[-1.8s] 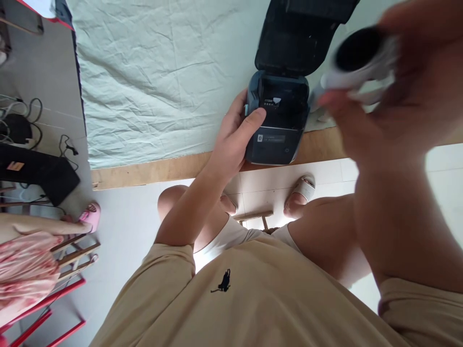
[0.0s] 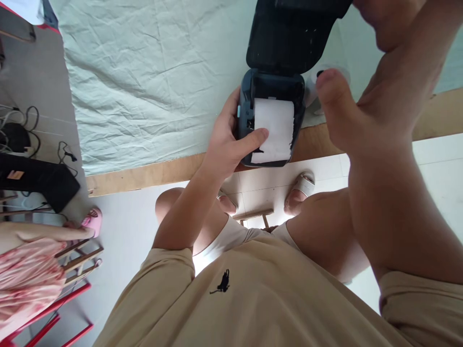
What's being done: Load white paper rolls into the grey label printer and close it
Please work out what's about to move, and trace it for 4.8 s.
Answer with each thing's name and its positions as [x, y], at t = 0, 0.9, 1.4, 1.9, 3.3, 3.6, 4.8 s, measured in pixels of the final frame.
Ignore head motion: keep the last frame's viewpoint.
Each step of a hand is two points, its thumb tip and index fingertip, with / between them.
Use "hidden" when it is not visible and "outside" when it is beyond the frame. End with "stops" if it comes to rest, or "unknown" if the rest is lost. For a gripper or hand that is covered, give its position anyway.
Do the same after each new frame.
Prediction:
thin white paper roll with wide black core: [274, 116] hidden hidden hidden hidden [392, 53] [397, 49]
thick white paper roll with narrow core: [316, 85] [316, 85] [316, 85] [316, 85] [316, 85] [316, 85] [326, 86]
left hand: [266, 124]/[257, 91] [266, 99]/[264, 99] [245, 91]/[260, 85] [219, 83]/[249, 104] [221, 84]/[245, 103] [228, 79]/[252, 101] [227, 86]/[248, 102]
right hand: [327, 75]/outside [275, 124]/[300, 147] [274, 128]/[300, 147] unknown

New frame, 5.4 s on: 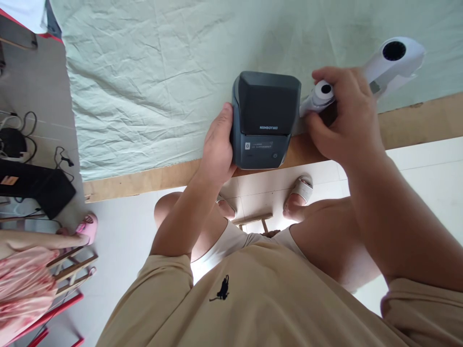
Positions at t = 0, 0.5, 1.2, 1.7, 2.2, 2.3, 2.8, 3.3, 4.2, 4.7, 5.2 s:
thick white paper roll with narrow core: [319, 96] [318, 95] [309, 95] [277, 144] [292, 78] [284, 93] [275, 102] [267, 117] hidden hidden hidden
left hand: [225, 93]/[244, 111] [221, 89]/[253, 102] [236, 71]/[259, 111] [233, 72]/[253, 107] unknown
right hand: [305, 120]/[307, 76] [298, 113]/[313, 64] [296, 124]/[286, 95] [285, 147]/[265, 141] [289, 97]/[273, 57] [283, 104]/[273, 79] [280, 104]/[273, 103] [265, 143]/[262, 145] [301, 115]/[299, 65] [280, 128]/[282, 72] [279, 128]/[281, 75]

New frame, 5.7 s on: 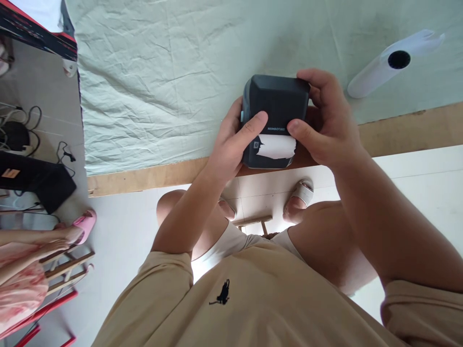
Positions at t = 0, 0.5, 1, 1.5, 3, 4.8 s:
thin white paper roll with wide black core: [382, 70] [382, 70] [382, 70] [382, 70] [382, 70] [411, 48]
thick white paper roll with narrow core: hidden hidden [275, 111] [279, 117] [321, 92] [321, 92]
left hand: [262, 97]/[274, 101] [237, 91]/[258, 112] [237, 93]/[255, 112] [240, 83]/[255, 123] [243, 98]/[253, 114] [237, 86]/[255, 114]
right hand: [287, 128]/[291, 77] [279, 141]/[295, 75] [317, 76]/[325, 75] [280, 131]/[279, 109] [359, 98]/[395, 48] [358, 109]/[403, 27]

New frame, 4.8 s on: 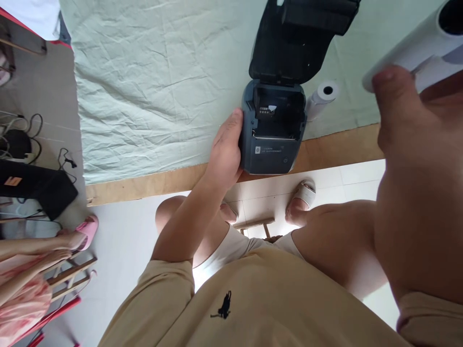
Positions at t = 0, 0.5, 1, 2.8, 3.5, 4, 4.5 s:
thin white paper roll with wide black core: [420, 48] [287, 116] [285, 114] hidden hidden hidden hidden
left hand: [235, 92]/[254, 119] [259, 91]/[267, 121] [260, 85]/[266, 123] unknown
right hand: [363, 114]/[408, 26] [279, 123]/[271, 109] [298, 122]/[282, 111] [296, 135]/[310, 137] [286, 133]/[307, 152] [287, 137]/[305, 150] unknown

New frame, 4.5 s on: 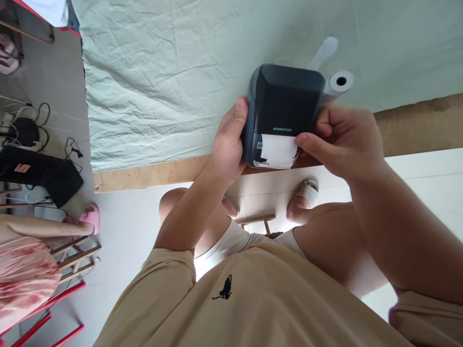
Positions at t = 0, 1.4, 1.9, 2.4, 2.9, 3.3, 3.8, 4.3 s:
thick white paper roll with narrow core: [339, 85] [339, 85] [339, 85] [339, 85] [337, 98] [330, 105] [327, 103] [367, 75]
left hand: [236, 80]/[264, 102] [248, 81]/[279, 97] [251, 79]/[271, 114] [248, 82]/[274, 111] [245, 89]/[278, 108] [252, 79]/[281, 102] [252, 79]/[281, 103] [253, 77]/[273, 112]

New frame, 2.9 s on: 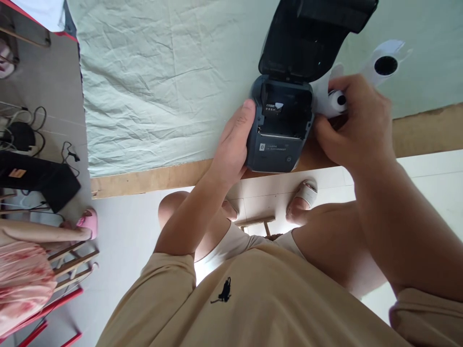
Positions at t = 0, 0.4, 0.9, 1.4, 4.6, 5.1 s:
thick white paper roll with narrow core: [333, 102] [326, 109] [324, 108] [362, 84] hidden hidden
left hand: [243, 95]/[276, 113] [250, 86]/[279, 108] [250, 86]/[278, 108] [251, 85]/[271, 118] [248, 84]/[269, 113] [237, 85]/[265, 113]
right hand: [313, 121]/[316, 93] [309, 129]/[308, 99] [311, 132]/[310, 92] [322, 124]/[364, 39] unknown

